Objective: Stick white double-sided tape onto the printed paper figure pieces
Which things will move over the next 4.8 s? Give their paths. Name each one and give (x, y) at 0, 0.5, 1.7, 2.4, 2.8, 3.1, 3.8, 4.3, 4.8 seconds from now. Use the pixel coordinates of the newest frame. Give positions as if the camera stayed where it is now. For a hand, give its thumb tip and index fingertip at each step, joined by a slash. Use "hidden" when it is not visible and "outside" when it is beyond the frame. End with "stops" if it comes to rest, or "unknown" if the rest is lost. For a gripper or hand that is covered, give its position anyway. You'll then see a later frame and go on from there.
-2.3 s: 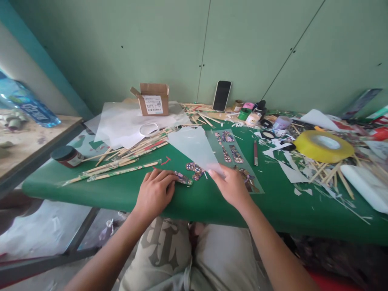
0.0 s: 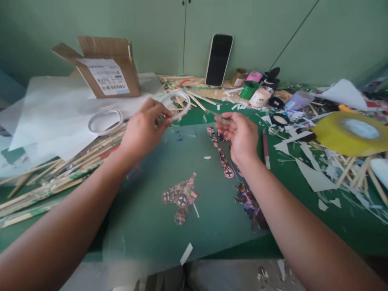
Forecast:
printed paper piece with white back: (223, 120) (205, 120) (184, 149) stops
thin white double-sided tape roll: (174, 106) (173, 107) (184, 125) (186, 124) (183, 126) (183, 125) (183, 124) (184, 122) (177, 127)
left hand: (169, 121)/(170, 118) (170, 121)/(169, 119) (185, 135)/(185, 135) (187, 136)/(192, 134) (187, 135)/(191, 132) (187, 136)/(192, 131) (189, 136)/(193, 131) (190, 133)/(194, 129) (179, 137)/(185, 134)
right hand: (232, 113)/(223, 117) (214, 123)/(212, 120) (195, 135)/(199, 136) (196, 133)/(197, 131) (194, 136)/(194, 135) (192, 135)/(195, 137) (192, 134)/(192, 141) (192, 128)/(197, 138) (206, 132)/(204, 132)

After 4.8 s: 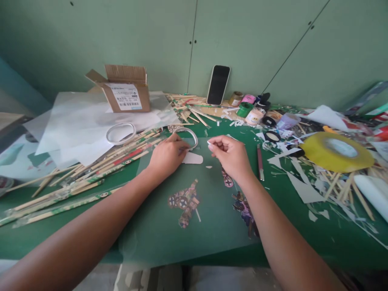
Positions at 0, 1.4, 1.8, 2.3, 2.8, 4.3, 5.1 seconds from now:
thin white double-sided tape roll: (184, 140) (185, 142) (185, 142) (185, 142) (185, 141) (183, 143) (169, 134)
short white tape strip: (210, 143) (208, 147) (198, 157) (198, 158) hidden hidden hidden
short white tape strip: hidden hidden hidden hidden hidden (200, 147) (220, 137)
left hand: (186, 149)/(190, 146) (196, 150)/(198, 149) (191, 163)/(194, 163) (191, 162)/(198, 162) (182, 152)/(191, 150) (193, 150)/(190, 151) (180, 141)/(179, 145)
right hand: (210, 146)/(208, 145) (210, 146)/(209, 149) (200, 154)/(201, 158) (199, 155)/(200, 158) (206, 148)/(205, 149) (202, 148)/(205, 144) (220, 136)/(218, 137)

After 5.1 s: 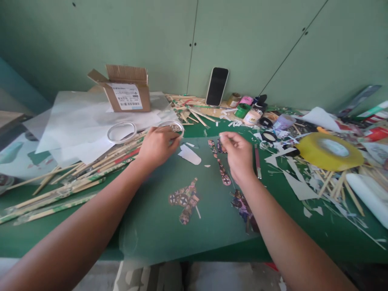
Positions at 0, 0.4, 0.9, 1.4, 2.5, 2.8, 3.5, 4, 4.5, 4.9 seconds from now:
thin white double-sided tape roll: (170, 132) (173, 138) (173, 138) (173, 138) (173, 138) (173, 138) (175, 138) (190, 144) (184, 139) (162, 129)
short white tape strip: (219, 136) (199, 153) (197, 149) (195, 149) (192, 155) (193, 155) hidden hidden hidden hidden
left hand: (180, 140)/(179, 144) (179, 152)/(187, 156) (183, 152)/(192, 151) (190, 150)/(188, 153) (181, 158)/(186, 159) (183, 158)/(189, 161) (172, 146)/(174, 144) (194, 147)/(192, 149) (194, 149)/(192, 149) (172, 137)/(174, 134)
right hand: (219, 135)/(218, 136) (200, 154)/(200, 142) (202, 153)/(201, 151) (201, 148)/(203, 143) (195, 155)/(197, 160) (194, 157)/(197, 161) (201, 149)/(195, 148) (201, 145)/(204, 148) (198, 144)/(198, 150) (211, 138)/(205, 130)

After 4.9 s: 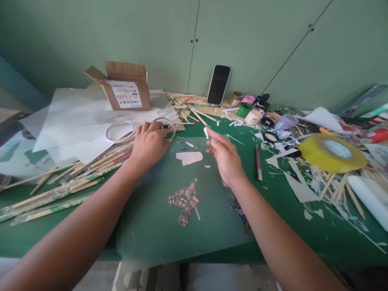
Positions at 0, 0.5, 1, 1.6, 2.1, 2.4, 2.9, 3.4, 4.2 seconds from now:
short white tape strip: (206, 133) (193, 147) (201, 145) (189, 155) (188, 154) (188, 154) (189, 155) (190, 155) hidden
left hand: (172, 138)/(174, 134) (191, 149)/(187, 154) (179, 150)/(183, 148) (178, 167)/(187, 165) (180, 172)/(186, 167) (179, 171)/(186, 166) (180, 171)/(187, 166) (180, 171)/(189, 164) (181, 166)/(192, 164)
right hand: (213, 140)/(206, 131) (207, 141)/(205, 140) (206, 143)/(205, 148) (194, 151)/(195, 155) (194, 150)/(194, 154) (194, 151)/(194, 154) (193, 151)/(193, 154) (193, 152)/(194, 156) (196, 150)/(196, 148)

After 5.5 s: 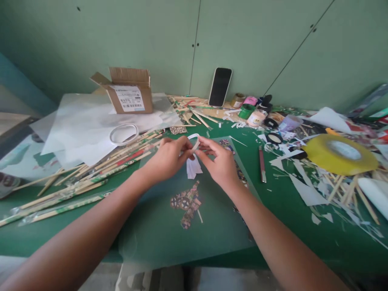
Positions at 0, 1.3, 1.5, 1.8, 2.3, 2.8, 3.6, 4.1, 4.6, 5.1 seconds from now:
thin white double-sided tape roll: (187, 145) (181, 142) (182, 141) (185, 142) (174, 141) stops
short white tape strip: hidden hidden hidden hidden (199, 140) (208, 145) (199, 169) (196, 167) (196, 172) (195, 172)
left hand: (191, 151)/(191, 151) (192, 153)/(190, 149) (193, 153)/(190, 150) (194, 150)/(192, 154) (191, 144)/(192, 143) (195, 153)/(193, 157) (190, 169)/(190, 164) (190, 170)/(194, 167) (190, 168)/(192, 166) (189, 169)/(192, 166)
right hand: (198, 151)/(194, 140) (201, 151)/(197, 146) (200, 151)/(197, 151) (200, 145)/(200, 152) (208, 146)/(200, 139) (208, 147)/(205, 146) (200, 162)/(202, 168) (201, 164)/(203, 169) (195, 171)/(199, 174) (198, 171)/(203, 165)

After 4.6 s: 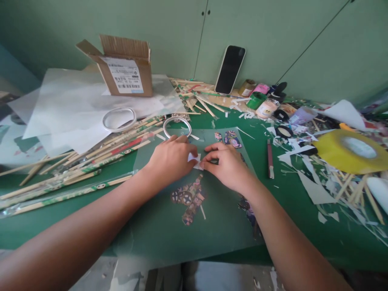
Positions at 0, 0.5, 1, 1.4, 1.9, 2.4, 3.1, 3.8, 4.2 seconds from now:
thin white double-sided tape roll: (177, 129) (177, 129) (177, 129) (177, 129) (180, 127) (197, 136) (197, 133) (188, 131) (190, 130)
left hand: (193, 160)/(195, 157) (192, 161)/(194, 157) (192, 161)/(194, 147) (181, 156)/(186, 144) (181, 136)/(180, 136) (202, 148)/(204, 142) (204, 148)/(203, 143) (197, 144)/(197, 137) (201, 143)/(199, 142)
right hand: (197, 163)/(202, 167) (200, 163)/(206, 157) (206, 157)/(204, 154) (197, 164)/(197, 157) (203, 148)/(198, 139) (209, 141)/(206, 135) (204, 142)/(212, 137) (211, 142)/(206, 135) (207, 141)/(208, 147)

